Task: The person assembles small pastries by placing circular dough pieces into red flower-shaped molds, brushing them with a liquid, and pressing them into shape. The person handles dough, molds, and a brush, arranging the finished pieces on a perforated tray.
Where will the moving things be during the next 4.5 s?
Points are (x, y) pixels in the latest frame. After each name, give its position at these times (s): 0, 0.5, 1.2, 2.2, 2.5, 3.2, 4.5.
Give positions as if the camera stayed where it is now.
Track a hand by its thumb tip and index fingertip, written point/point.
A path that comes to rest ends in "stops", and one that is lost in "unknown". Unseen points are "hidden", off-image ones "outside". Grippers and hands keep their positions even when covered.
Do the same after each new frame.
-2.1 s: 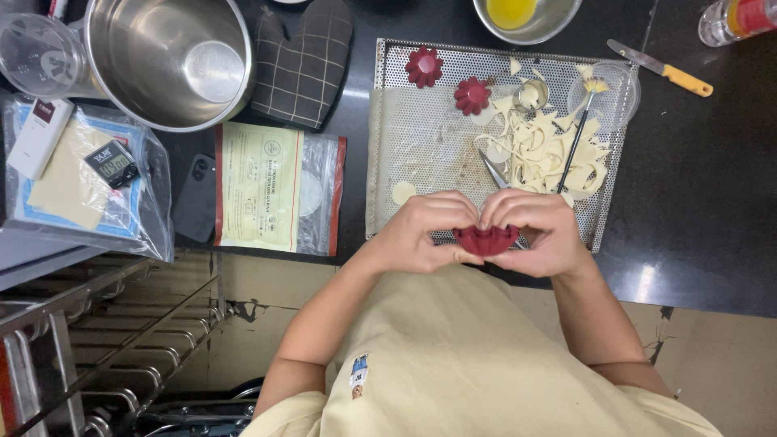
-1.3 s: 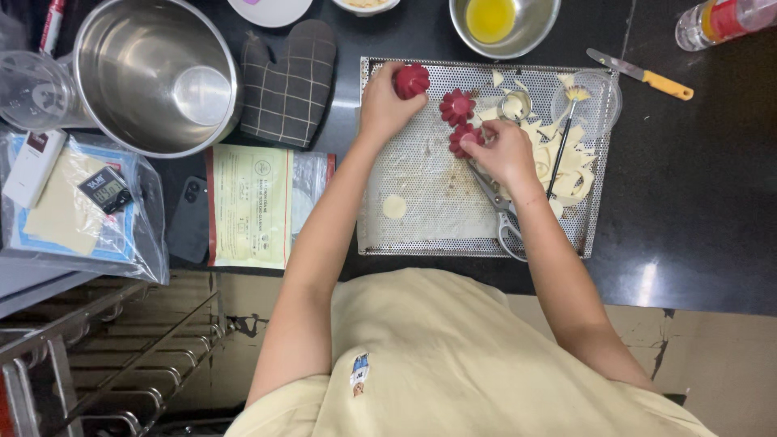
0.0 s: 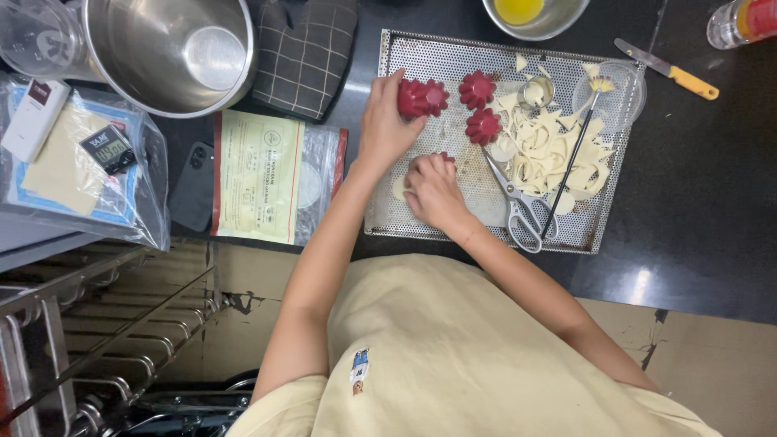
red flower-shaped mold: (413, 100) (381, 170) (423, 211) (423, 211) hidden hidden hidden
red flower-shaped mold: (444, 160) (444, 160) (437, 168) (452, 166) (468, 173) stops
round dough disc: (402, 188) (424, 185) (441, 167) (457, 168) (470, 178) (478, 185) (473, 184)
left hand: (423, 119)/(402, 69) (399, 183)/(386, 159) (443, 176)/(426, 161) (458, 175)/(454, 148) (474, 187)/(473, 148) (467, 185)/(474, 153) (457, 175)/(471, 155)
right hand: (408, 196)/(407, 181) (426, 190)/(427, 179) (444, 173)/(451, 156) (453, 192)/(459, 145) (484, 184)/(484, 146) (489, 185)/(488, 151) (478, 189)/(481, 151)

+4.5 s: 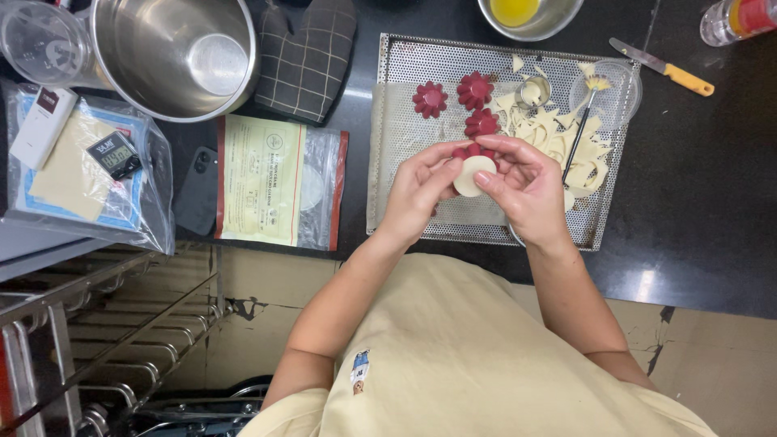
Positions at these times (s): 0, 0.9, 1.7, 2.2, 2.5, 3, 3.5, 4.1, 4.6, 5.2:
red flower-shaped mold: (429, 100) (429, 100) (429, 100) (429, 100) (429, 100) (429, 100) (429, 100) (414, 101) (429, 134) (473, 160)
red flower-shaped mold: (472, 164) (472, 169) (469, 165) (470, 166) (469, 168) (468, 165) (463, 165) (377, 156) (377, 140) (432, 155)
round dough disc: (475, 176) (479, 179) (477, 175) (475, 177) (476, 178) (474, 174) (468, 172) (383, 151) (383, 138) (446, 158)
left hand: (459, 165)/(472, 145) (454, 164)/(467, 146) (450, 156)/(468, 141) (451, 159)/(468, 142) (454, 161)/(469, 144) (448, 160)/(465, 144) (443, 160)/(459, 144) (361, 155)/(376, 148) (357, 144)/(370, 130) (416, 164)/(426, 145)
right hand: (480, 178)/(483, 141) (472, 179)/(476, 141) (481, 174)/(479, 139) (480, 171)/(478, 139) (483, 167)/(481, 140) (461, 192)/(472, 141) (465, 172)/(466, 141) (415, 119)/(421, 83) (420, 155)/(419, 123) (445, 193)/(470, 132)

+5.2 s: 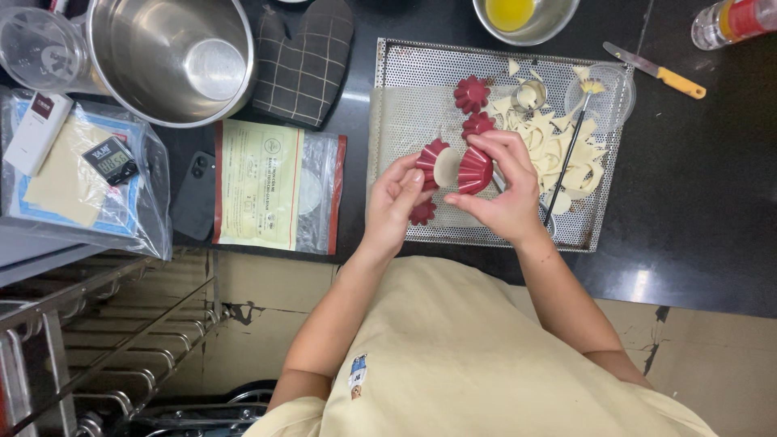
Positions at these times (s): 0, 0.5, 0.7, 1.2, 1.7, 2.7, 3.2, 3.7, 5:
red flower-shaped mold: (475, 170) (463, 175) (459, 177) (474, 181) (517, 169) (455, 178) (456, 205) (454, 232) (420, 119)
red flower-shaped mold: (433, 164) (442, 169) (440, 179) (443, 177) (431, 175) (430, 177) hidden hidden hidden
round dough disc: (447, 166) (447, 175) (448, 177) (450, 182) (427, 182) hidden hidden hidden hidden
left hand: (418, 173)/(427, 154) (429, 184)/(438, 163) (430, 186)/(443, 167) (421, 177)/(437, 168) (429, 182)/(424, 162) (421, 195)/(428, 167) (450, 230)/(440, 201) (449, 256)/(440, 229) (424, 223)/(426, 192)
right hand: (446, 201)/(472, 142) (433, 202)/(460, 145) (434, 202)/(460, 145) (441, 213)/(465, 150) (493, 194)/(505, 140) (429, 206)/(450, 160) (456, 238)/(463, 186) (455, 248)/(460, 228) (581, 151)/(575, 136)

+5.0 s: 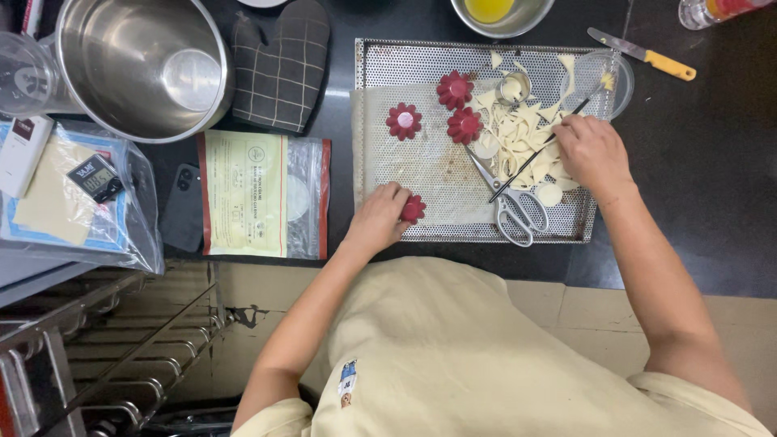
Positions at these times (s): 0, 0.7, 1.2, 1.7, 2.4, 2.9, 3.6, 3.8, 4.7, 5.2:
long black pastry brush: (549, 141) (552, 139) (569, 132) (542, 138) stops
zip bag with yellow label and red edges: (265, 195) (265, 195) (251, 201) (236, 205) (245, 202) (224, 209) (210, 218) (223, 222) (231, 254) (231, 254)
stack of dough discs: hidden hidden hidden hidden hidden hidden (228, 209) (283, 210) (374, 290) (368, 296)
left hand: (408, 226)/(408, 195) (324, 216)/(310, 198) (295, 223)/(292, 212) (295, 229)/(275, 202) (217, 239)/(192, 219) (187, 244)/(169, 223) (187, 245)/(164, 227) (197, 250)/(179, 232) (382, 318)/(360, 302) (378, 318)/(354, 308)
right hand: (562, 144)/(555, 130) (564, 136)/(563, 131) (577, 142)/(580, 140) (316, 231)/(295, 228) (238, 233)/(220, 209) (218, 235)/(204, 214) (231, 213)/(231, 196) (282, 214)/(287, 201) (402, 309)/(394, 299) (397, 320)/(388, 309)

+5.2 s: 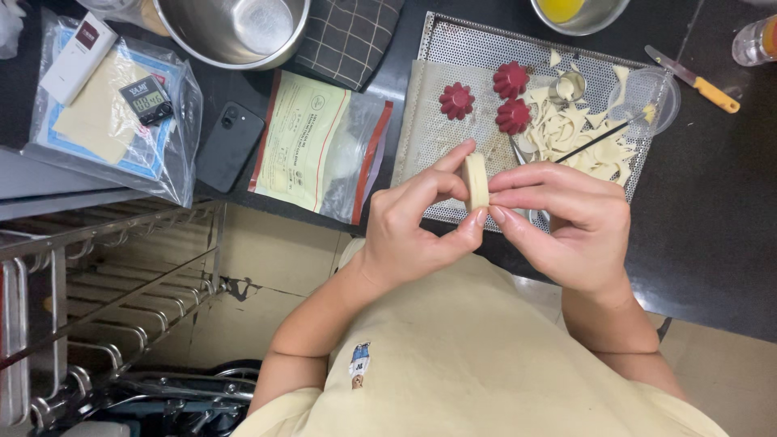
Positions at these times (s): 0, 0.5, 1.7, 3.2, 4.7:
stack of dough discs: (476, 182) (477, 181) (484, 178) (431, 172) hidden
round dough disc: hidden hidden hidden (455, 160) (458, 136)
left hand: (479, 208)/(460, 191) (478, 207)/(466, 188) (484, 203)/(471, 184) (431, 174)/(423, 170) (366, 149)/(356, 114)
right hand: (499, 212)/(496, 195) (495, 209)/(495, 193) (499, 206)/(499, 190) (470, 148)/(461, 153) (547, 132)/(550, 130)

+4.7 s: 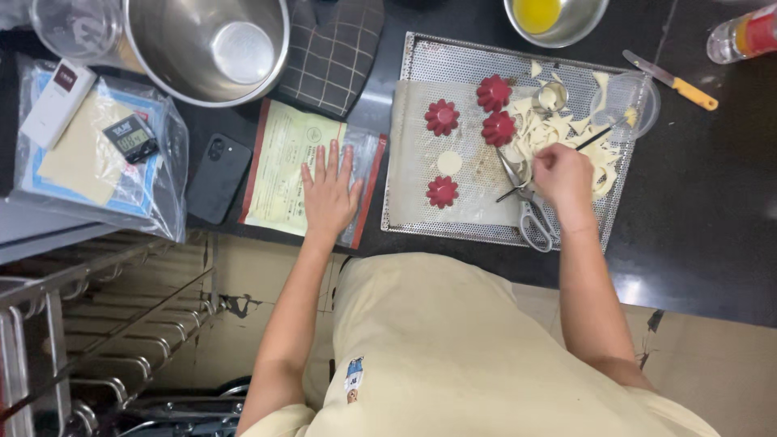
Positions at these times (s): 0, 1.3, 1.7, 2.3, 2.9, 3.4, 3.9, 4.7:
long black pastry brush: (565, 159) (719, 2) outside (561, 140) (553, 152) (582, 152) (665, 117) (543, 146)
round dough disc: (449, 163) (461, 143) (461, 131) (453, 141) stops
left hand: (359, 182)/(347, 149) (468, 136)/(467, 133) (461, 122)/(456, 121) (445, 130)/(438, 131) (443, 136)/(435, 137) (444, 138)/(437, 137) (450, 144)/(444, 129) (437, 140)/(435, 134)
right hand: (536, 156)/(539, 153) outside outside (546, 143)/(539, 143) (532, 153)/(528, 151) (556, 146)/(550, 146) (661, 110)/(648, 111) (524, 148)/(517, 147)

